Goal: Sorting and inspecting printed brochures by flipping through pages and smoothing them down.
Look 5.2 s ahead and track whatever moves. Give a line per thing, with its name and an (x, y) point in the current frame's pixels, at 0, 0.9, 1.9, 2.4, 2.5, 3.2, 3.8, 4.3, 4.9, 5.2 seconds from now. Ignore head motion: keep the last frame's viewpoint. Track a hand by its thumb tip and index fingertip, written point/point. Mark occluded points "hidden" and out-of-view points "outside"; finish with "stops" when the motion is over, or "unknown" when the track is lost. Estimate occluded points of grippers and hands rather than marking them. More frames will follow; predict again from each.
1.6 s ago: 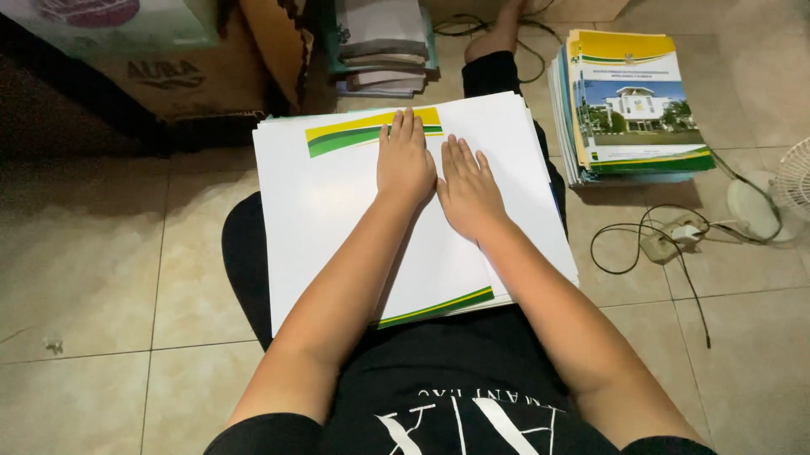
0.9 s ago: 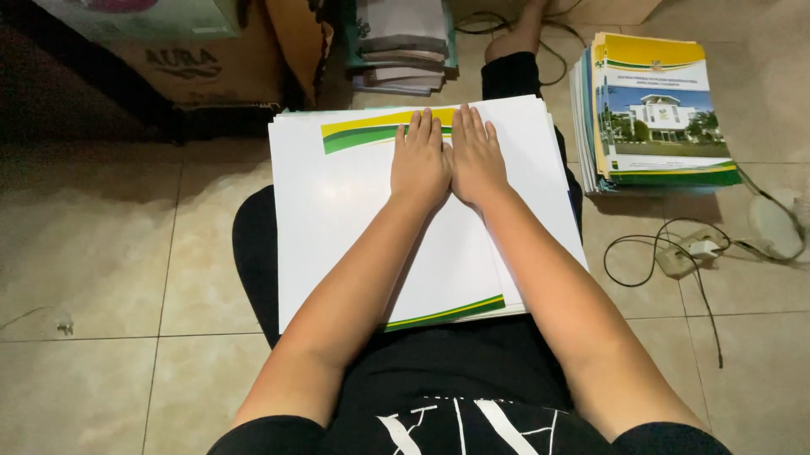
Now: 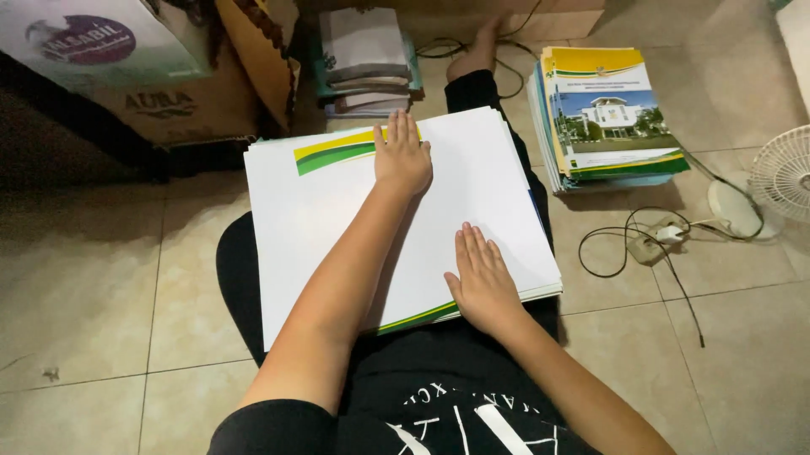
left hand: (426, 144)/(409, 120) (405, 159)/(405, 135) (406, 160)/(406, 135) (409, 162)/(404, 138) (410, 161)/(403, 137) (404, 161)/(398, 131) (410, 157)/(398, 130) (452, 199)/(441, 170) (448, 207)/(445, 179) (433, 197)/(435, 171)
right hand: (447, 270)/(459, 235) (428, 223)/(442, 191) (444, 263)/(453, 225) (414, 163)/(420, 133) (413, 162)/(419, 132) (431, 209)/(436, 181) (432, 207)/(438, 175) (457, 294)/(462, 254) (461, 277)/(467, 239) (466, 234)/(465, 224)

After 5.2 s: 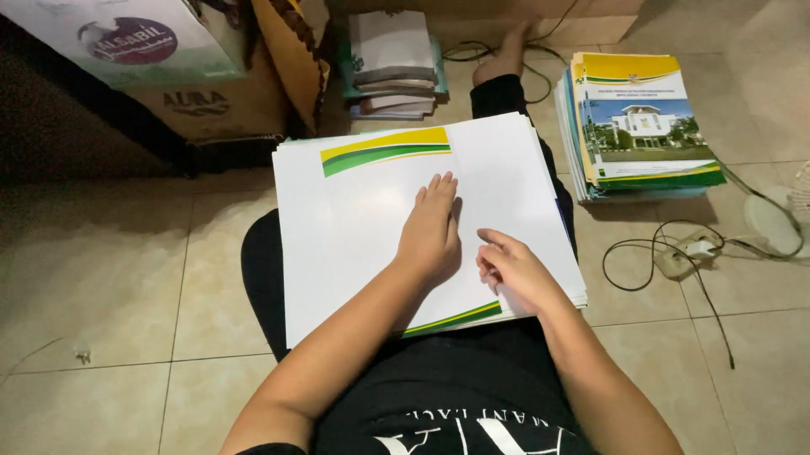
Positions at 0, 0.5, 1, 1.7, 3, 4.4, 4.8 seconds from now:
yellow and green printed brochure: (413, 227) (444, 204) (484, 165) (519, 146) (645, 120) stops
left hand: (450, 209)/(454, 181) (455, 226)/(474, 211) (497, 249)/(501, 256) (501, 210)/(507, 216) (500, 215)/(507, 218) (520, 228)/(520, 237) (525, 241)/(519, 242)
right hand: (483, 247)/(483, 235) (504, 242)/(505, 268) (522, 268)/(546, 288) (600, 210)/(596, 199) (617, 193)/(613, 190) (527, 264)/(525, 233) (536, 258)/(529, 232)

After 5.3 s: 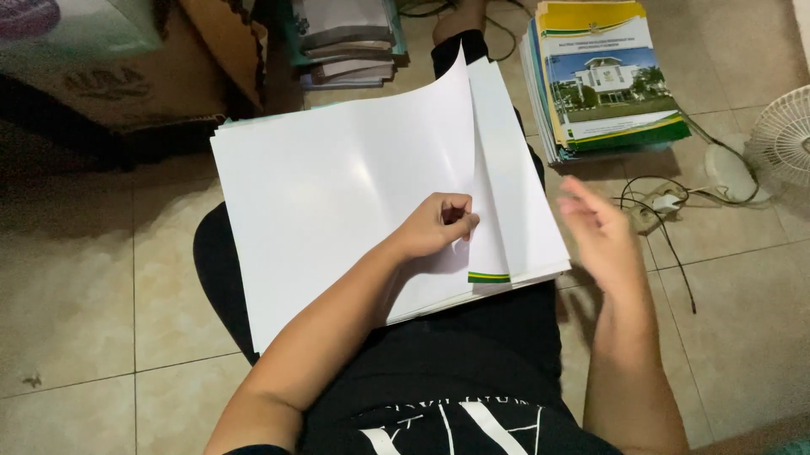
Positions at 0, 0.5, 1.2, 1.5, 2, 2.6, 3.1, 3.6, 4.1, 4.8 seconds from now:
yellow and green printed brochure: (373, 209) (376, 204) (386, 212) (373, 218) (374, 222) (372, 224) (372, 224) (377, 224) (373, 226) (369, 225)
left hand: (474, 222)/(472, 231) (462, 198)/(457, 212) (274, 161)/(339, 173) (290, 194)/(280, 182) (400, 143)/(395, 118) (382, 150)/(382, 120) (385, 149)/(378, 117) stops
right hand: (559, 213)/(563, 188) (474, 291)/(503, 207) (474, 343)/(460, 257) (434, 261)/(436, 218) (430, 256)/(436, 216) (400, 173)/(404, 141) (393, 150)/(394, 119) (413, 186)/(414, 156) (391, 143)/(392, 115) (385, 140)/(388, 108)

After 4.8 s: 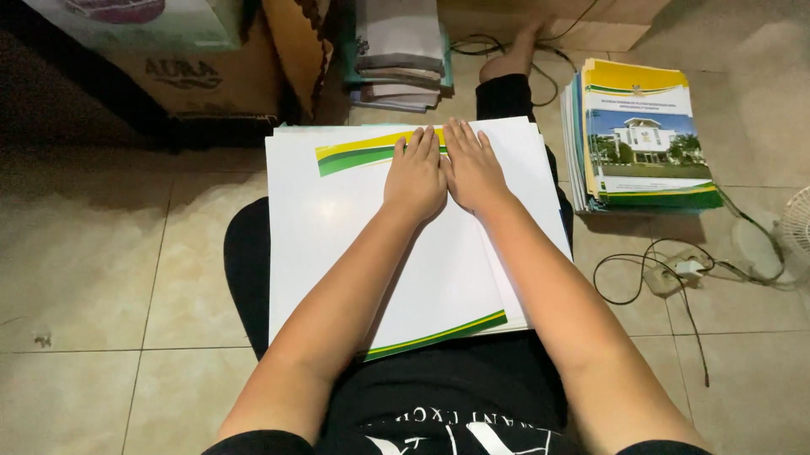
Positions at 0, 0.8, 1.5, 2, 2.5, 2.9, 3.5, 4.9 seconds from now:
right hand: (441, 158)/(446, 130) (452, 197)/(452, 165) (466, 275)/(471, 236) (441, 161)/(441, 132) (461, 239)/(468, 204) (451, 197)/(461, 165) (451, 198)/(460, 167) (469, 262)/(481, 227)

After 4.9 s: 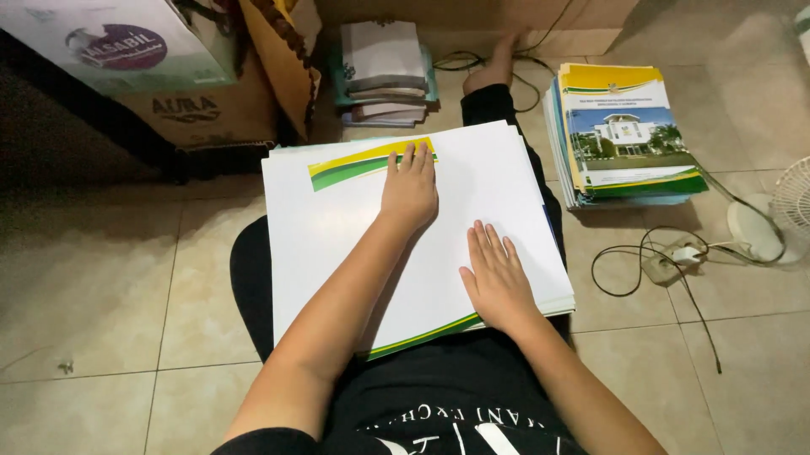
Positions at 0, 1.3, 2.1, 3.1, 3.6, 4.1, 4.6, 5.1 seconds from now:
left hand: (431, 182)/(431, 154) (422, 173)/(418, 146) stops
right hand: (462, 265)/(471, 232) (440, 206)/(437, 175) (430, 178)/(425, 148) (430, 178)/(428, 149) (445, 221)/(445, 192) (435, 183)/(437, 156) (454, 233)/(456, 206) (439, 190)/(438, 164)

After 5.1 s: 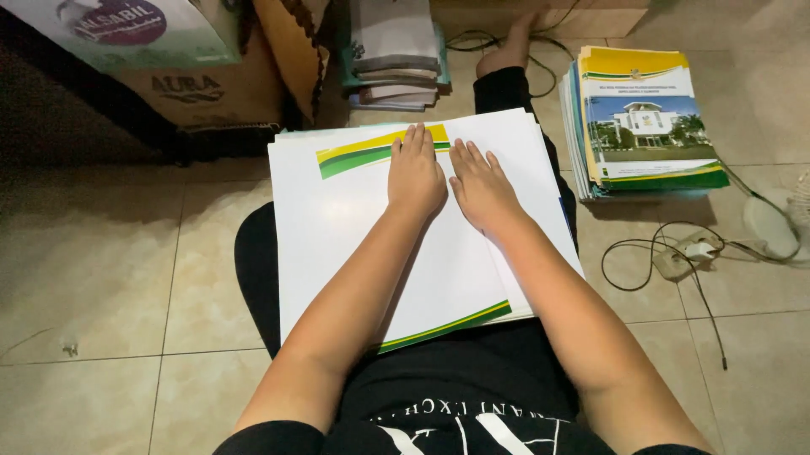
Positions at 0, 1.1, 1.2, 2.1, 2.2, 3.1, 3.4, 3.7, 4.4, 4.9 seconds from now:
left hand: (429, 161)/(426, 133) (429, 160)/(426, 132) (431, 162)/(429, 134) (441, 155)/(438, 132) (441, 155)/(437, 132) (467, 166)/(458, 137) (470, 171)/(455, 140) (471, 198)/(459, 167) (437, 151)/(433, 124) (438, 151)/(432, 127)
right hand: (452, 178)/(451, 150) (446, 182)/(446, 151) (455, 211)/(460, 180) (445, 150)/(440, 119) (447, 155)/(440, 124) (473, 235)/(482, 201) (479, 254)/(488, 219) (477, 253)/(485, 217) (457, 190)/(462, 159) (459, 187)/(455, 153)

